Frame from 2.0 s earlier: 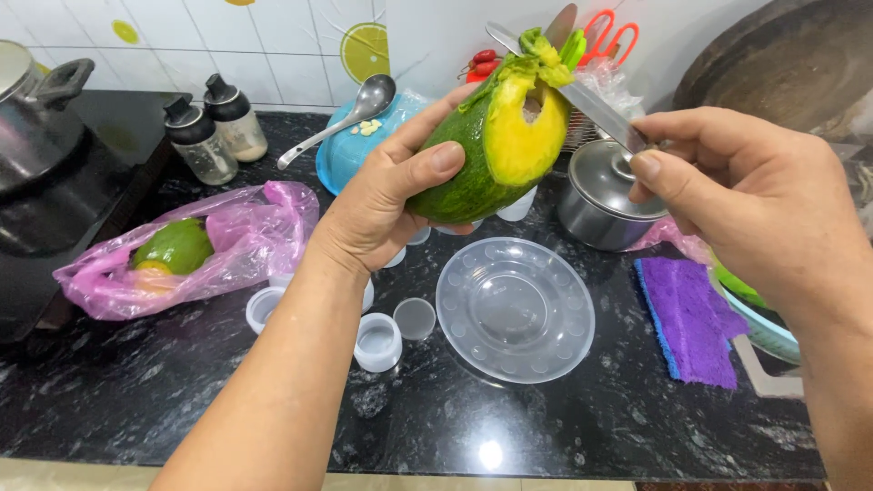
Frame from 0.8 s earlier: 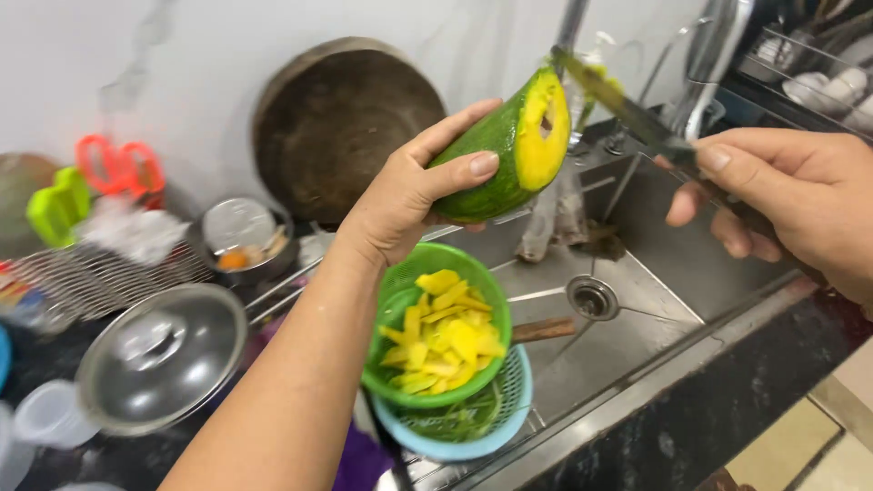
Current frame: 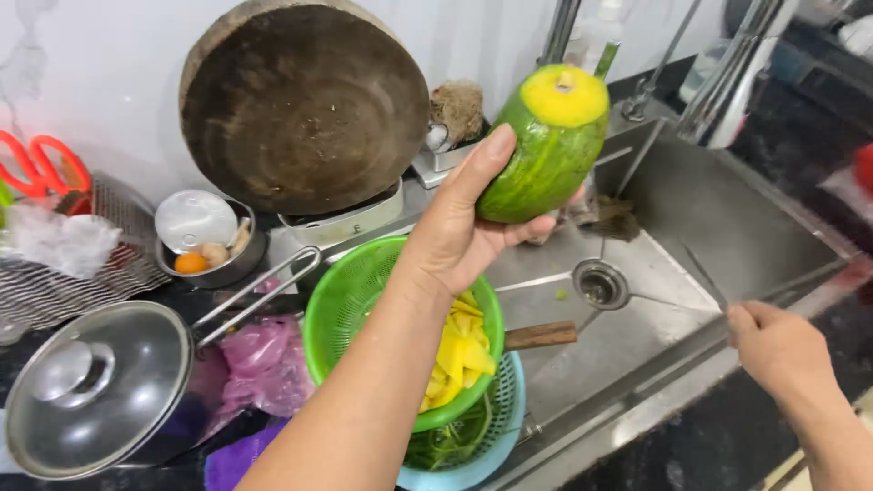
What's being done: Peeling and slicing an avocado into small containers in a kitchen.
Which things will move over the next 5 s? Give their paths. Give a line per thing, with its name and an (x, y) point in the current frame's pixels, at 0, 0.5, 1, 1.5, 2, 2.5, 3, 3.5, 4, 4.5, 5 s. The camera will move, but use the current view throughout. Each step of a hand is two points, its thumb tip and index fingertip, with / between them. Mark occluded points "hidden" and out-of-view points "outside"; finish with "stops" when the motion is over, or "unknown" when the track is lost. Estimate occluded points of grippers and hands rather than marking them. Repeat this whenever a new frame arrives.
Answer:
avocado (main piece): (543, 143) (501, 134) (431, 146) (352, 181) outside outside outside outside outside outside outside
wooden-handled knife: (712, 286) (739, 240) (723, 222) (709, 206) (516, 298) outside outside outside outside outside outside
left hand: (507, 128)/(551, 129) (440, 113)/(481, 119) (351, 138)/(410, 118) (278, 186)/(344, 152) outside outside outside outside outside outside outside
right hand: (741, 312)/(744, 313) (763, 277)/(772, 260) (724, 299)/(726, 300) (729, 248)/(728, 230) unknown

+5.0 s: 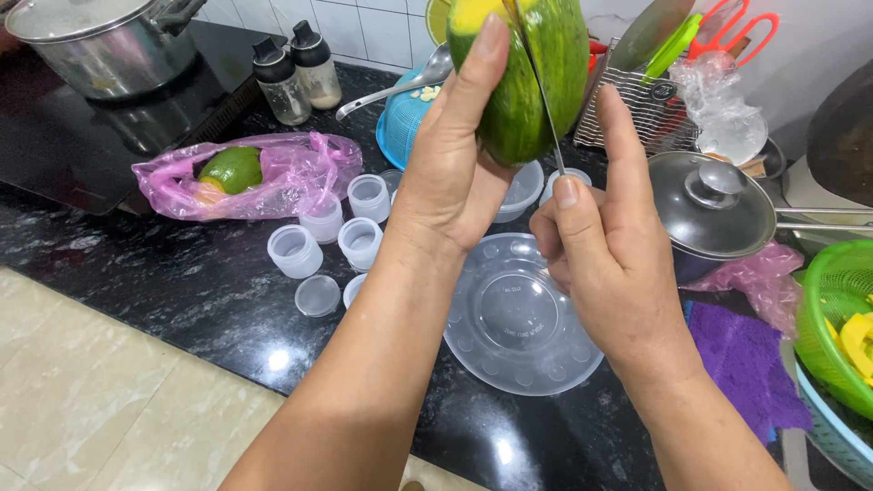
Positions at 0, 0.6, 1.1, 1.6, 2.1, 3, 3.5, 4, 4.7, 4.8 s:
avocado (main piece): (525, 75) (540, 70) (524, 71) (524, 76) (504, 70) (461, 96) (523, 126) (575, 133) (617, 181) (625, 177)
wooden-handled knife: (551, 130) (545, 140) (533, 163) (562, 149) (591, 131) (594, 126) (597, 123) (649, 125) (699, 116) (707, 114)
avocado pit: hidden hidden hidden hidden hidden hidden hidden (544, 134) (599, 152) (612, 152)
left hand: (484, 38)/(532, 22) (450, 11)/(552, 12) (436, 17)/(521, 46) (448, 7)/(534, 62) (427, 1)/(527, 17) (404, 57)/(496, 81) (492, 104)/(503, 83) (514, 90)/(519, 73) (472, 73)/(526, 115) (469, 72)/(525, 114)
right hand: (566, 187)/(616, 97) (563, 195)/(620, 87) (554, 209)/(606, 94) (595, 186)/(632, 47) (635, 158)/outside unknown

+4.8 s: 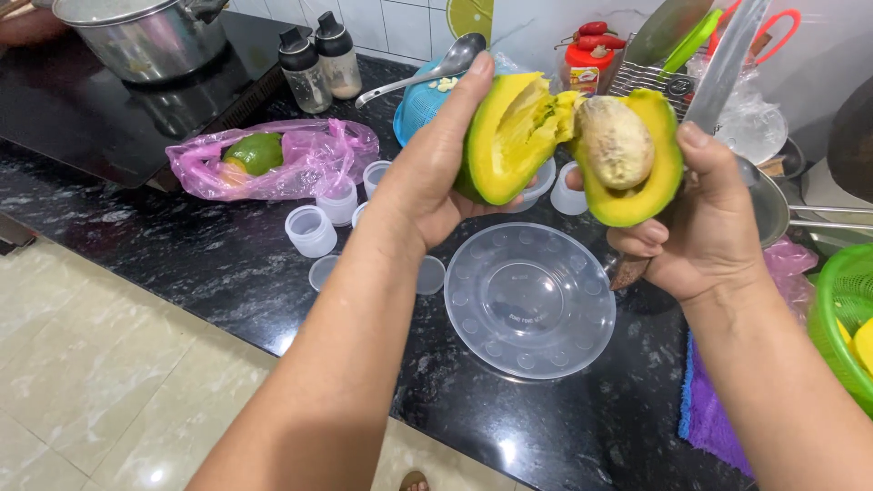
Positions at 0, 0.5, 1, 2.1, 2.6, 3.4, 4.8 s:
avocado (main piece): (628, 166) (645, 185) (709, 199) (609, 165) (577, 150) outside outside
wooden-handled knife: (707, 106) (735, 117) (816, 133) (702, 131) (694, 111) outside outside
avocado half without pit: (516, 136) (471, 142) (465, 159) (549, 286) stops
avocado pit: (615, 142) (641, 164) (707, 177) (607, 148) (580, 142) outside outside
left hand: (481, 61)/(534, 105) (444, 64)/(501, 117) (417, 98)/(488, 126) (517, 154)/(572, 166) (515, 128)/(567, 117) outside outside
right hand: (689, 126)/(599, 126) (734, 141)/(616, 138) (811, 165)/(691, 147) (679, 148)/(604, 146) (644, 137)/(635, 120) outside outside

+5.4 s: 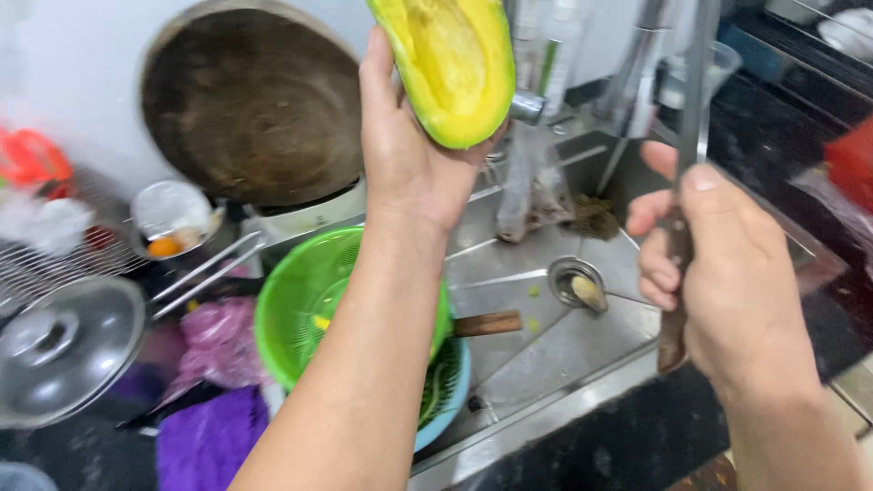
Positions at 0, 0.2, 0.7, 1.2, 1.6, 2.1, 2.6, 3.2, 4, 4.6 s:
avocado (main piece): (450, 65) (339, 106) outside outside outside outside outside outside outside outside
wooden-handled knife: (690, 157) (489, 181) outside outside outside outside outside outside outside outside
left hand: (369, 33)/(450, 17) (240, 80)/(323, 47) outside outside outside outside outside outside outside outside
right hand: (708, 173)/(661, 155) (506, 186)/(490, 129) outside/(54, 296) outside outside outside outside outside outside outside

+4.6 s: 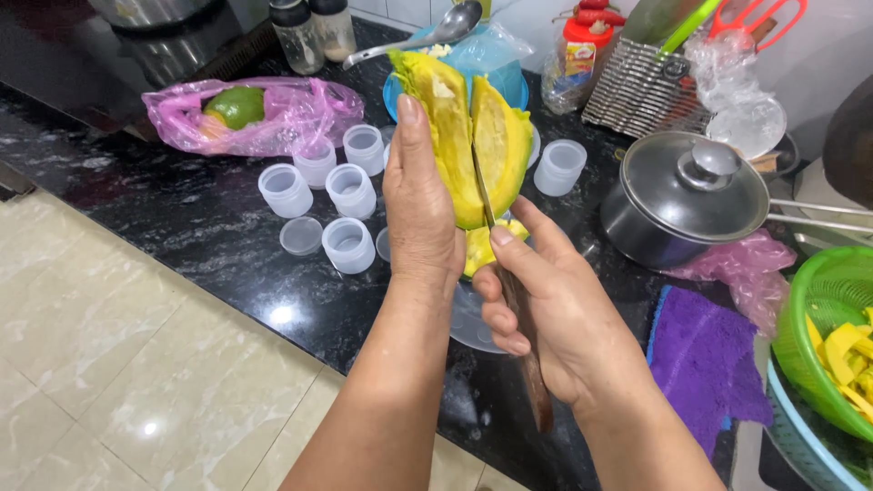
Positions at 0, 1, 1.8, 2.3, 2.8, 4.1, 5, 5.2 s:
avocado (main piece): (467, 139) (463, 209) (484, 264) (465, 279) (449, 292) (413, 276) (430, 294) (428, 293)
wooden-handled knife: (496, 245) (491, 266) (505, 299) (511, 314) (505, 327) (513, 339) (510, 282) (478, 291)
avocado wedge: (501, 143) (498, 203) (518, 263) (529, 266) (525, 275) (521, 301) stops
left hand: (399, 108)/(445, 91) (386, 168)/(432, 150) (462, 240)/(475, 227) (417, 242)/(458, 233) (389, 263)/(436, 250) (352, 259)/(404, 238) (404, 270)/(440, 262) (402, 268)/(440, 262)
right hand: (497, 234)/(498, 200) (494, 282)/(491, 241) (511, 308)/(509, 299) (517, 313)/(521, 322) (514, 325)/(517, 336) (523, 326)/(508, 346) (526, 301)/(508, 309) (505, 320)/(491, 317)

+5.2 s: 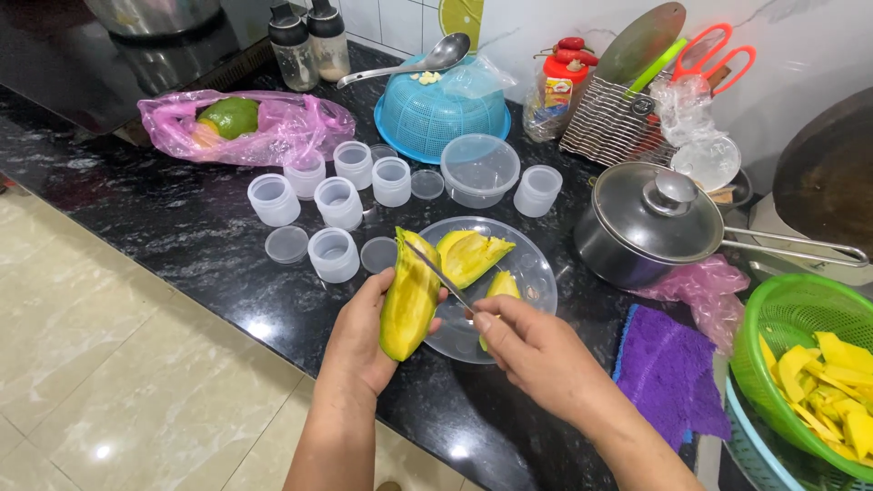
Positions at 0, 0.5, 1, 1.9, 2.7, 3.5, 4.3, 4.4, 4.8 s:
avocado (main piece): (411, 296) (414, 298) (412, 297) (352, 250) (213, 290) (455, 293) (506, 284) (509, 281) (528, 271)
wooden-handled knife: (458, 293) (460, 313) (512, 282) (457, 192) (305, 244) (596, 268) (600, 298) (622, 304) (620, 276)
small translucent plastic jar: (333, 255) (333, 255) (333, 255) hidden (334, 241) (591, 287) (589, 304) stops
left hand: (388, 271)/(423, 267) (392, 272)/(426, 273) (387, 274)/(421, 272) (317, 223)/(357, 216) (152, 279)/(208, 248) (420, 252)/(464, 259) (499, 241)/(531, 265) (502, 242)/(534, 268) (531, 232)/(561, 262)
right hand: (483, 320)/(470, 318) (487, 337)/(479, 335) (513, 292)/(515, 287) (491, 233)/(471, 217) (322, 263)/(335, 268) (602, 304)/(597, 303) (603, 335)/(608, 314) (613, 331)/(613, 318) (607, 315)/(629, 297)

